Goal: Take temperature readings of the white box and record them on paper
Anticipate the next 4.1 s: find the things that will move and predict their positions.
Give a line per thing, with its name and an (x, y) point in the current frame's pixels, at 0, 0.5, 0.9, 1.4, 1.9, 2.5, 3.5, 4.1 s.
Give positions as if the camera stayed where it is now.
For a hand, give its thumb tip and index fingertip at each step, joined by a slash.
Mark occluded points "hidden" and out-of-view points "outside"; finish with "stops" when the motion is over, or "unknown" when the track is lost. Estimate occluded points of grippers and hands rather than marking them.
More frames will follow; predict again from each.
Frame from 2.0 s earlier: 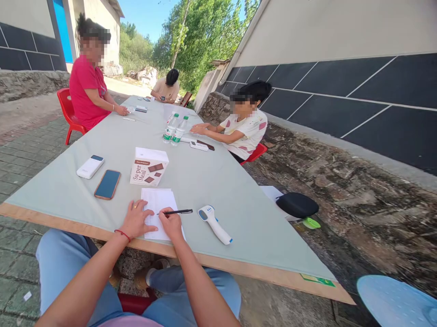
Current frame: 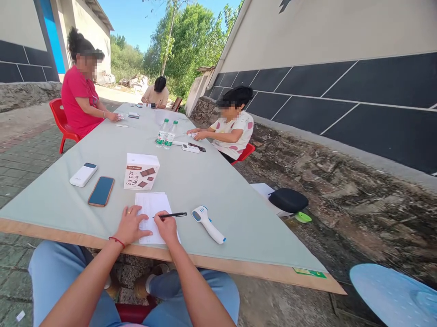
black pen: (171, 215) (172, 216) (170, 216) (172, 216) (172, 216) (167, 212) (158, 199) (158, 199)
white and blue infrared thermometer: (208, 224) (208, 224) (208, 224) (208, 224) (208, 224) (208, 224) (203, 220) (199, 216)
left hand: (151, 234)/(148, 220) (150, 235)/(148, 220) (151, 235)/(148, 220) (151, 235)/(148, 220) (151, 235)/(148, 221) (151, 235)/(148, 221) (147, 232)/(145, 220) (145, 227)/(144, 218)
right hand: (157, 217)/(155, 218) (159, 217)/(156, 219) (158, 217)/(156, 219) (159, 217)/(157, 219) (160, 216)/(159, 218) (165, 211)/(162, 206) (203, 226)/(209, 224) (196, 220)/(196, 223)

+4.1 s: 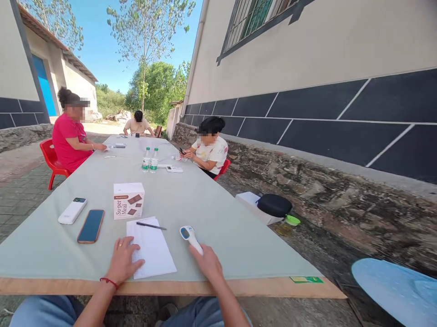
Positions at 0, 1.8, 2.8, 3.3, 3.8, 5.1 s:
white and blue infrared thermometer: (192, 240) (158, 231) (155, 239) (153, 243) (152, 243) (169, 242)
white Super Meal box with chocolate pictures: (128, 201) hidden (138, 232) stops
right hand: (191, 246)/(192, 249) (154, 231)/(155, 236) unknown

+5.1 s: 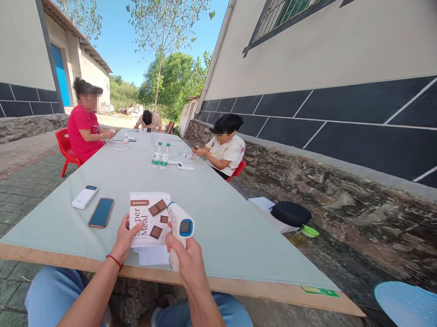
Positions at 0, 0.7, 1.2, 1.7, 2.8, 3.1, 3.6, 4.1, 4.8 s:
black pen: (159, 215) (159, 215) (159, 215) (159, 215) (172, 213) (176, 239) stops
white and blue infrared thermometer: (179, 233) (198, 233) (190, 227) (169, 222) (201, 240) stops
white Super Meal box with chocolate pictures: (150, 219) (139, 188) (143, 188) stops
left hand: (143, 222)/(135, 213) (139, 194)/(127, 187) (135, 192)/(133, 188) unknown
right hand: (168, 232)/(164, 228) (184, 232)/(180, 227) (179, 227)/(175, 230) (160, 231)/(156, 228) (167, 224)/(167, 226) (160, 236)/(160, 235) (159, 241)/(158, 242) stops

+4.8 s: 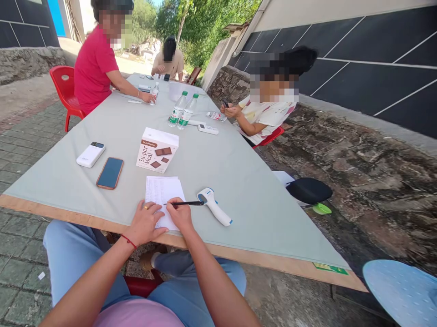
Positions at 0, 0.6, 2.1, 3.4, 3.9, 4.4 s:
black pen: (184, 203) (187, 203) (190, 210) (187, 192) stops
white and blue infrared thermometer: (214, 207) (214, 207) (214, 207) (208, 196) (222, 190) (183, 194)
white Super Meal box with chocolate pictures: (156, 151) (156, 151) (156, 151) (153, 145) (156, 148) (151, 178)
left hand: (167, 230)/(164, 217) (166, 230)/(164, 217) (166, 229)/(164, 217) (149, 154)/(138, 142) (150, 156)/(140, 150) (142, 183)/(140, 179)
right hand: (169, 204)/(167, 205) (171, 204)/(170, 204) (177, 199)/(174, 196) (205, 203)/(212, 196) (210, 193)/(205, 193) (177, 194)/(168, 204)

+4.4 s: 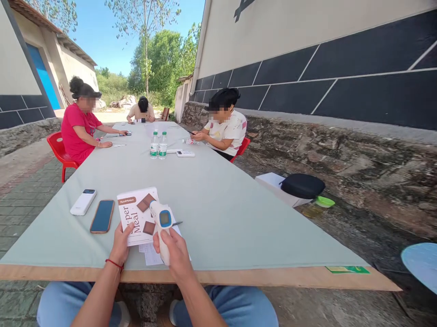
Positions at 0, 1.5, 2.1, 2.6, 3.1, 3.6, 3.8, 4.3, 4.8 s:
black pen: (174, 224) (174, 224) (174, 224) (174, 224) (174, 224) (174, 224) (174, 224) (174, 224) (163, 225)
white and blue infrared thermometer: (163, 228) (156, 232) (157, 232) (159, 233) (185, 237) (207, 222) (206, 222) (207, 226) (207, 226)
white Super Meal box with chocolate pictures: (139, 216) (146, 219) (146, 220) (147, 219) (140, 213) (148, 184) (148, 185) stops
left hand: (135, 222)/(134, 218) (139, 226)/(135, 216) (139, 227)/(135, 216) (139, 227)/(134, 216) (133, 221)/(130, 214) (143, 190)/(138, 185) (141, 192)/(138, 187) (137, 222)/(135, 213) (157, 260)/(148, 230)
right hand: (161, 228)/(158, 240) (153, 231)/(154, 244) (153, 233)/(154, 245) (155, 234)/(156, 247) (175, 248)/(174, 253) (206, 231)/(209, 222) (209, 230)/(208, 223) (188, 223)/(183, 217) (181, 227)/(178, 228)

